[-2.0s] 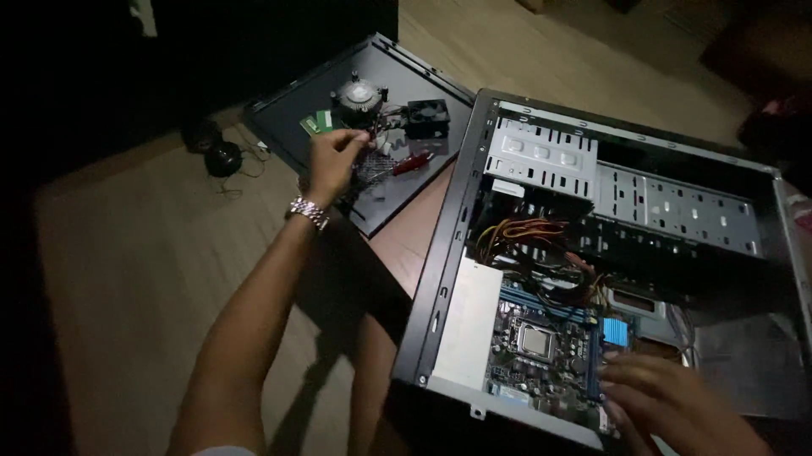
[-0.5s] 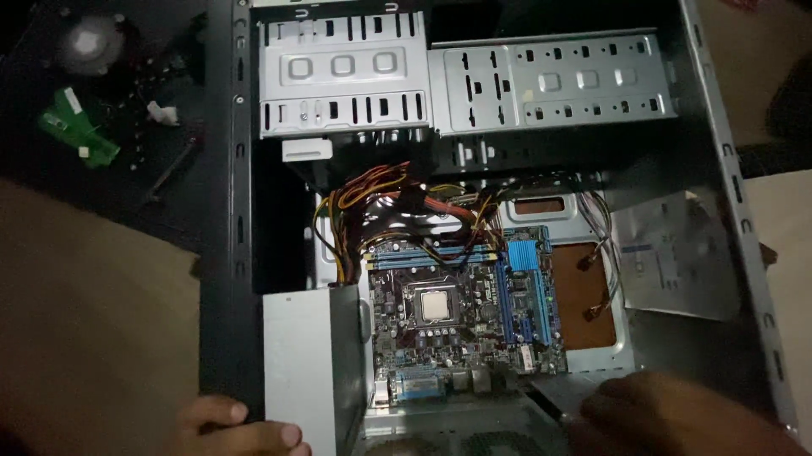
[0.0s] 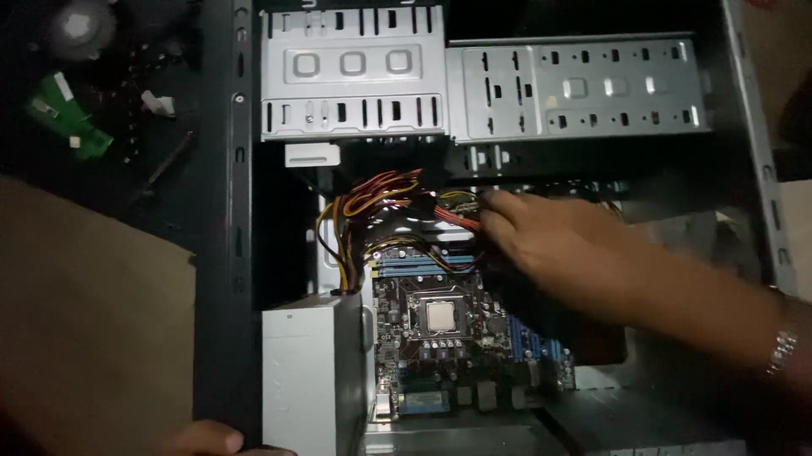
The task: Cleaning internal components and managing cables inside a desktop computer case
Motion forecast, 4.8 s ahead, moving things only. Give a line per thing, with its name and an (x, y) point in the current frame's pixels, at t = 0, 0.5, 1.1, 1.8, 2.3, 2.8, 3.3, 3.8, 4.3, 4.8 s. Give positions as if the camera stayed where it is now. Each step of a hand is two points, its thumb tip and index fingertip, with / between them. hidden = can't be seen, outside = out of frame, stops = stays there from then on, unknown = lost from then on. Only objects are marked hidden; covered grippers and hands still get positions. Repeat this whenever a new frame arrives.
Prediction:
red power cable bundle with black connectors: (378, 194) (378, 194) (361, 193) (348, 215) (369, 208) (383, 206) (414, 186) (402, 188) (392, 190) (407, 192)
orange and yellow cable bundle with white connector: (457, 218) (437, 221) (413, 222) (404, 213) (475, 131) (423, 214) (457, 181) (466, 182) (473, 183) (489, 181)
left hand: outside/(302, 448) (327, 395)/(326, 371) (303, 235)/(306, 196) (345, 262)/(343, 202) (340, 225)/(329, 217) (367, 234)/(378, 206) (371, 189)/(376, 178) (449, 175)/(511, 121) (339, 342)/(350, 331) (363, 320)/(346, 319)
right hand: (533, 256)/(491, 209) (613, 363)/(598, 334) (428, 310)/(471, 276) (454, 220)/(447, 167) (545, 119)/(540, 94) (479, 199)/(457, 174) (456, 251)/(441, 244) (426, 252)/(419, 234) (454, 257)/(449, 232) (484, 248)/(487, 248)

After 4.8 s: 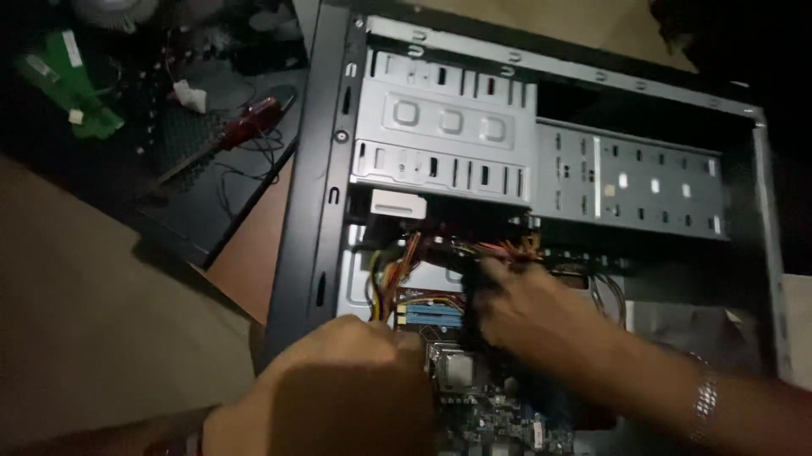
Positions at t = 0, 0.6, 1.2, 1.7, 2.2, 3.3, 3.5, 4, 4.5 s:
red power cable bundle with black connectors: (438, 250) (498, 281) (655, 347) (590, 268) (606, 285) (596, 322) (596, 300) (655, 369) (601, 376)
orange and yellow cable bundle with white connector: (514, 250) (490, 221) (490, 221) (490, 221) (490, 221) hidden hidden hidden hidden
left hand: (413, 392)/(391, 386) (468, 404)/(479, 348) (655, 399)/(685, 366) (670, 303)/(657, 289) (690, 332)/(683, 307) (640, 357)/(662, 347) (603, 324)/(630, 321) outside/(645, 400) (588, 454)/(622, 395)
right hand: (506, 314)/(508, 314) (574, 407)/(558, 391) (698, 409)/(764, 401) outside (694, 397)/(672, 375) (736, 420)/(791, 414) (748, 450)/(778, 428) outside outside

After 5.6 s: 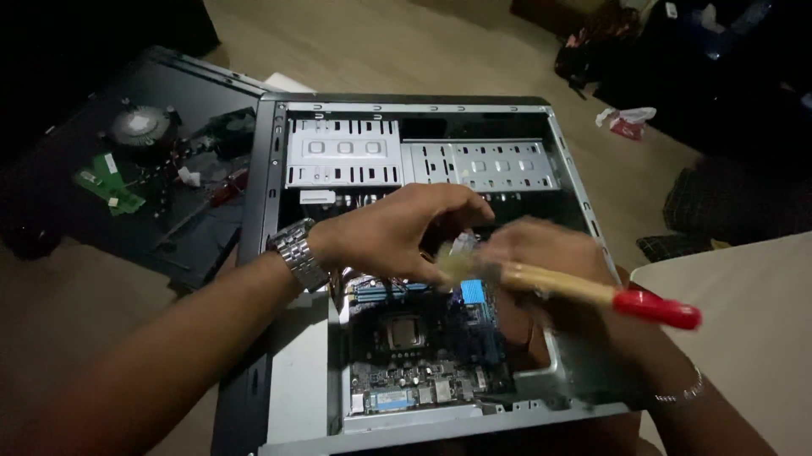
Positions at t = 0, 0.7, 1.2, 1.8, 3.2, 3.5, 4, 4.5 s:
wooden paintbrush with red handle tip: (567, 288) (562, 278) (600, 280) (593, 261) (509, 309) (586, 288) (554, 276) (533, 304)
red power cable bundle with black connectors: (447, 241) (451, 238) (439, 234) (451, 232) (459, 196) (438, 209) (448, 203) (469, 213)
left hand: (451, 291)/(488, 221) (455, 278)/(498, 209) (452, 277)/(493, 216) (449, 269)/(485, 209) (457, 150)/(487, 172) (474, 185)/(477, 173) (473, 195)/(463, 155) (474, 195)/(484, 182)
right hand: (494, 281)/(483, 263) (498, 273)/(487, 256) (512, 266)/(512, 243) (515, 255)/(513, 228) (463, 265)/(461, 244) (503, 292)/(496, 251) (502, 239)/(505, 217) (477, 263)/(478, 237)

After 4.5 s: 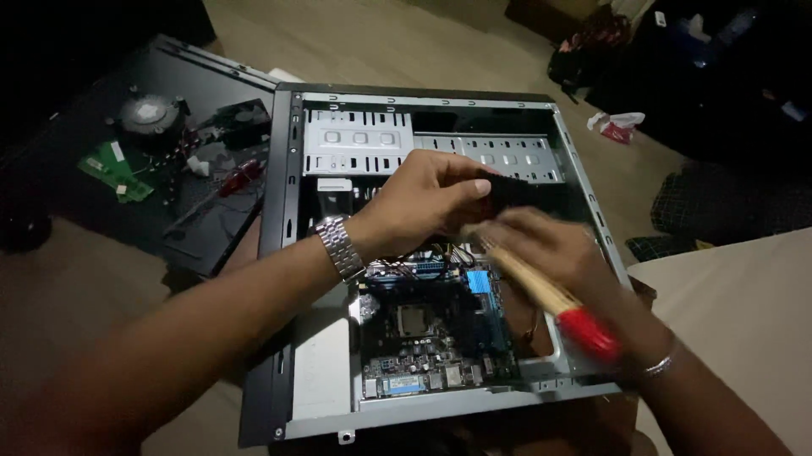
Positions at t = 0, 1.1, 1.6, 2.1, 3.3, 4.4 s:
wooden paintbrush with red handle tip: (543, 291) (634, 229) (575, 248) (592, 265) (601, 278) (584, 250)
red power cable bundle with black connectors: (482, 203) (466, 209) (459, 224) (451, 225) (448, 220) (460, 216)
left hand: (488, 185)/(497, 173) (479, 230)/(493, 192) (467, 229)/(472, 214) (473, 229)/(464, 222) (469, 227)/(470, 225) (468, 222)/(468, 219)
right hand: (489, 252)/(490, 227) (532, 231)/(541, 235) (521, 258)/(518, 254) (529, 263)/(519, 237) (522, 255)/(515, 230) (527, 251)/(526, 231)

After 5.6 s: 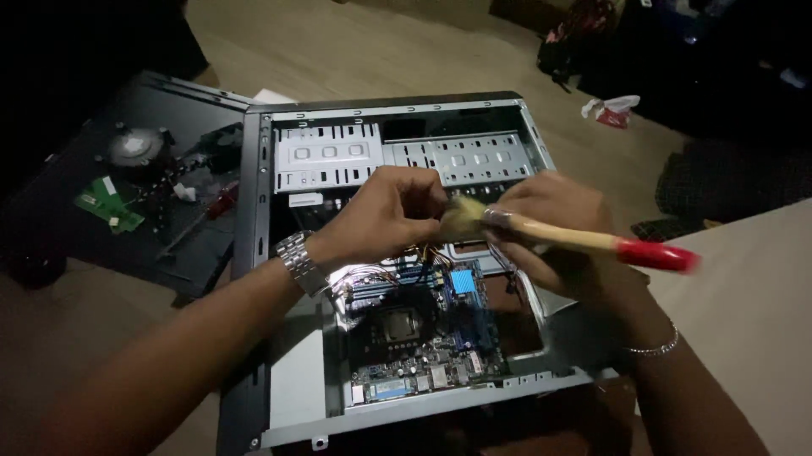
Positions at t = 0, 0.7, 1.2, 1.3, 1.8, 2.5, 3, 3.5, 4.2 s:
wooden paintbrush with red handle tip: (571, 238) (536, 260) (556, 286) (559, 297) (555, 316) (414, 345) (397, 340) (453, 364) (499, 359)
red power cable bundle with black connectors: (444, 215) (284, 183) (286, 206) stops
left hand: (448, 235)/(441, 220) (226, 158)/(183, 119) (300, 426)/(309, 404) (307, 451)/(320, 438) (288, 442)/outside (307, 407)/(275, 441) (308, 413)/(298, 434) (344, 400)/(349, 379) (348, 413)/(361, 384)
right hand: (496, 239)/(500, 224) (493, 275)/(499, 247) (511, 283)/(505, 258) (518, 286)/(506, 261) (530, 312)/(504, 279) (399, 346)/(376, 335) (386, 356)/(365, 352) (476, 347)/(474, 349) (493, 346)/(491, 346)

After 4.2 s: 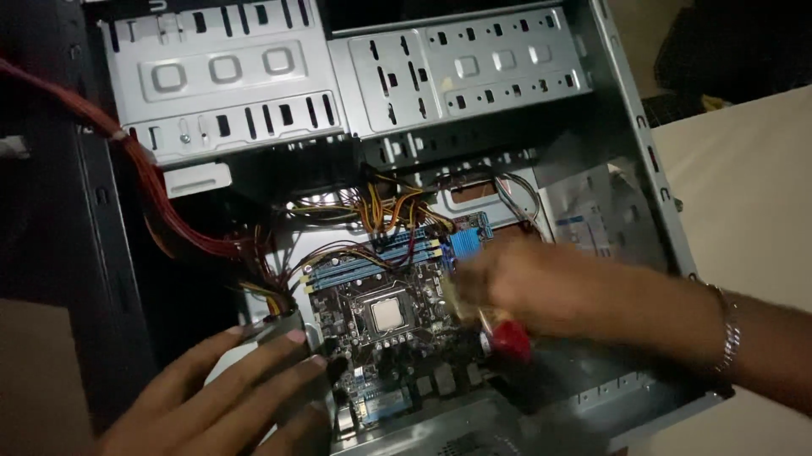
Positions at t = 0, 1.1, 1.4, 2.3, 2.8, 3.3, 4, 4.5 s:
wooden paintbrush with red handle tip: (488, 319) (483, 254) (477, 254) (350, 247) (373, 251) (790, 174) (622, 259) hidden
left hand: (305, 427)/(318, 389) (268, 434)/(310, 392) (297, 415)/(310, 388) (259, 412)/(251, 413) (246, 426)/(248, 424) (246, 415)/(266, 399) (98, 315)/(136, 322) outside
right hand: (482, 305)/(479, 302) (482, 268)/(469, 263) (459, 269)/(465, 253) (375, 244)/(381, 258) (391, 234)/(424, 243) (712, 201)/(708, 142) (616, 257)/(616, 235) (600, 261)/(611, 230)

